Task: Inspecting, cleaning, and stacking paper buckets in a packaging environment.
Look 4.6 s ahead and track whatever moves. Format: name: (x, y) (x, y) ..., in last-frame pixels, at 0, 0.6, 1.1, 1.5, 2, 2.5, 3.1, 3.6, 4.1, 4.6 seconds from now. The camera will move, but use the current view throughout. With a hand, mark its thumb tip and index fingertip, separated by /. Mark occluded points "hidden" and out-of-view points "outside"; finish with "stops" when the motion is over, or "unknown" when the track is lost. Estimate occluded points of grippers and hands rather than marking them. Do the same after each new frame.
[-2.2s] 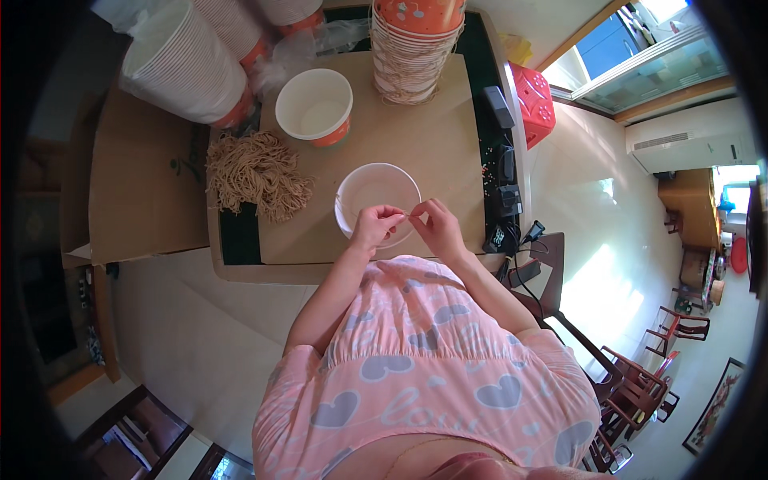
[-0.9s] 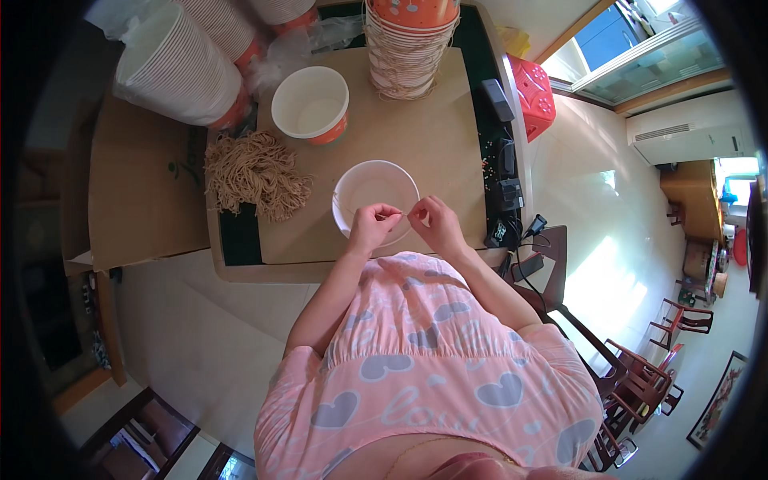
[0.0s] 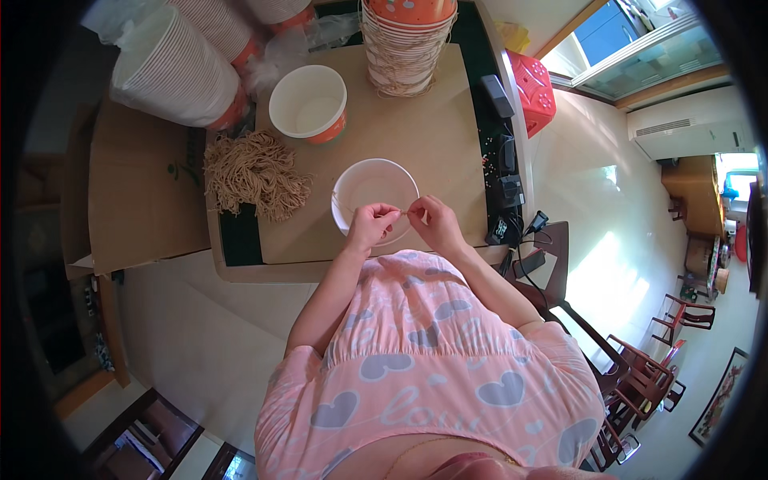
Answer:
left hand: (397, 213)/(398, 213) (397, 214)/(399, 214) (400, 217)/(396, 214) (402, 213)/(402, 212) (400, 216)/(401, 214) (397, 216)/(398, 215) (396, 212)/(396, 212) (397, 213)/(395, 209) (394, 211)/(393, 210) (384, 211)/(383, 208)

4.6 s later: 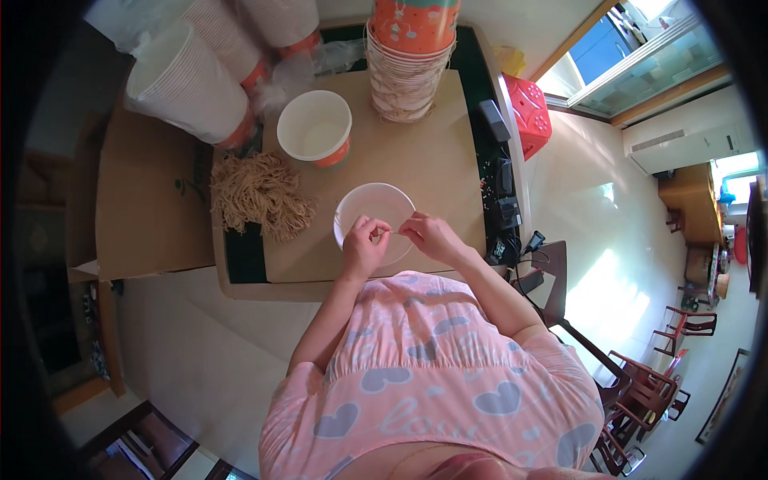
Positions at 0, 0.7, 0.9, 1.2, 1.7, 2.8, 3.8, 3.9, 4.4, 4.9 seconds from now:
piece of tan twine: (395, 232) (408, 244) (405, 235) (406, 240) (411, 237) (405, 231) stops
left hand: (386, 233)/(386, 230) (399, 254)/(397, 249) (400, 240)/(398, 239) (398, 242)/(396, 245) (411, 244)/(410, 241) (402, 234)/(401, 237) (397, 249)/(401, 242) (398, 247)/(399, 242) (397, 235)/(399, 238) (395, 233)/(399, 236)
right hand: (408, 233)/(404, 232) (414, 225)/(413, 222) (416, 221)/(415, 219) (411, 233)/(412, 229) (411, 229)/(412, 226) (411, 229)/(416, 227) (410, 230)/(411, 229) stops

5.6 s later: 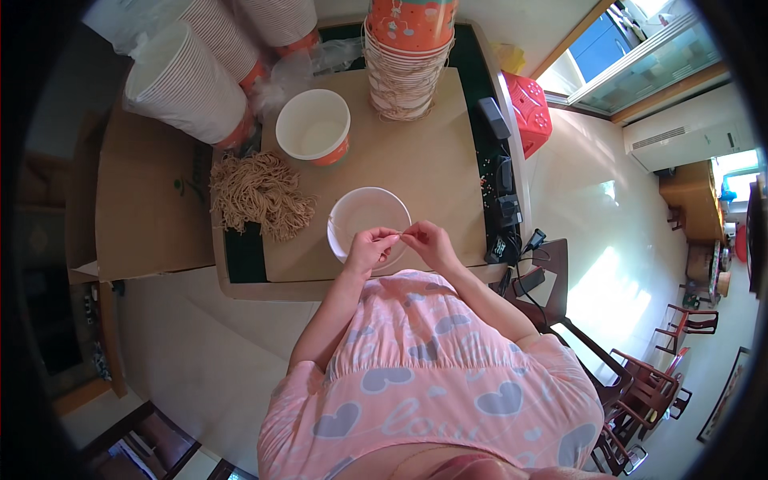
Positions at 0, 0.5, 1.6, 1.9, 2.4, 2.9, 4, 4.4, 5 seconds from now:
left hand: (395, 236)/(398, 236) (397, 238)/(400, 237) (384, 243)/(386, 242) stops

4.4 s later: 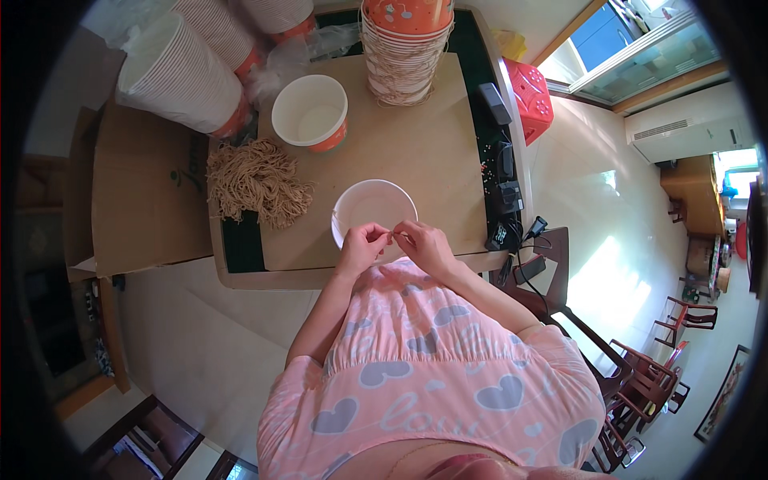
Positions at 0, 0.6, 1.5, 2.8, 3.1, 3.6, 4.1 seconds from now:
orange and white paper bucket with twine handle: (374, 217) (374, 217) (375, 218) (384, 231) (382, 234) (396, 230) (404, 239)
piece of tan twine: (394, 234) (394, 231) (390, 234) (416, 240) (421, 242) hidden hidden
left hand: (388, 234)/(390, 237) (387, 232)/(388, 233) (382, 233)/(382, 235) (406, 251)/(406, 251) (411, 259)/(413, 258) (350, 216)/(349, 206) (367, 227)/(368, 239)

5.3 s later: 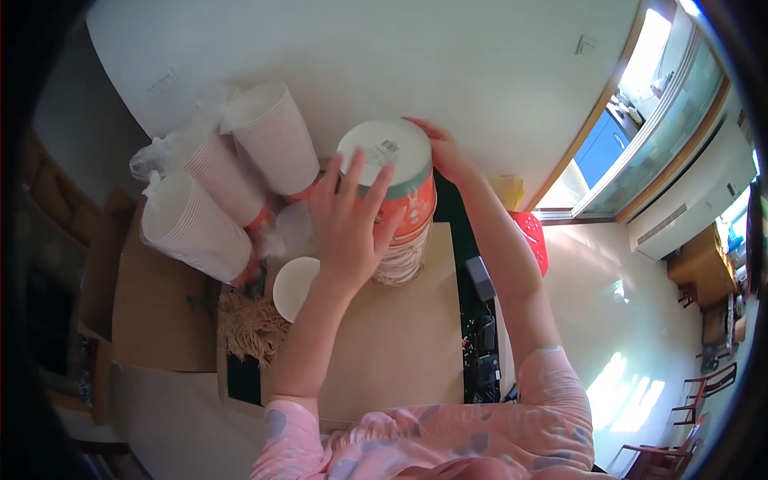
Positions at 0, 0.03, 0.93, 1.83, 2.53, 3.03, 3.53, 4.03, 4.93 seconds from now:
orange and white paper bucket with twine handle: (389, 178) (388, 179) (383, 194) stops
orange and white paper bucket: hidden hidden (309, 292) (379, 393) (374, 396) (362, 409) (333, 320) (328, 302) (331, 298)
left hand: (388, 210)/(380, 169) (388, 208)/(384, 166) (292, 331)/(290, 328) (344, 376)/(348, 372) (345, 384)/(337, 379) (332, 384)/(322, 380) (270, 344)/(273, 340) (282, 350)/(284, 348) (258, 342)/(256, 344)
right hand: (414, 139)/(405, 124) (416, 139)/(409, 122) (339, 286)/(347, 282) (416, 368)/(416, 361) (411, 367)/(410, 359) (405, 374)/(410, 364) (373, 281)/(379, 276) (367, 284)/(365, 273) (387, 289)/(390, 285)

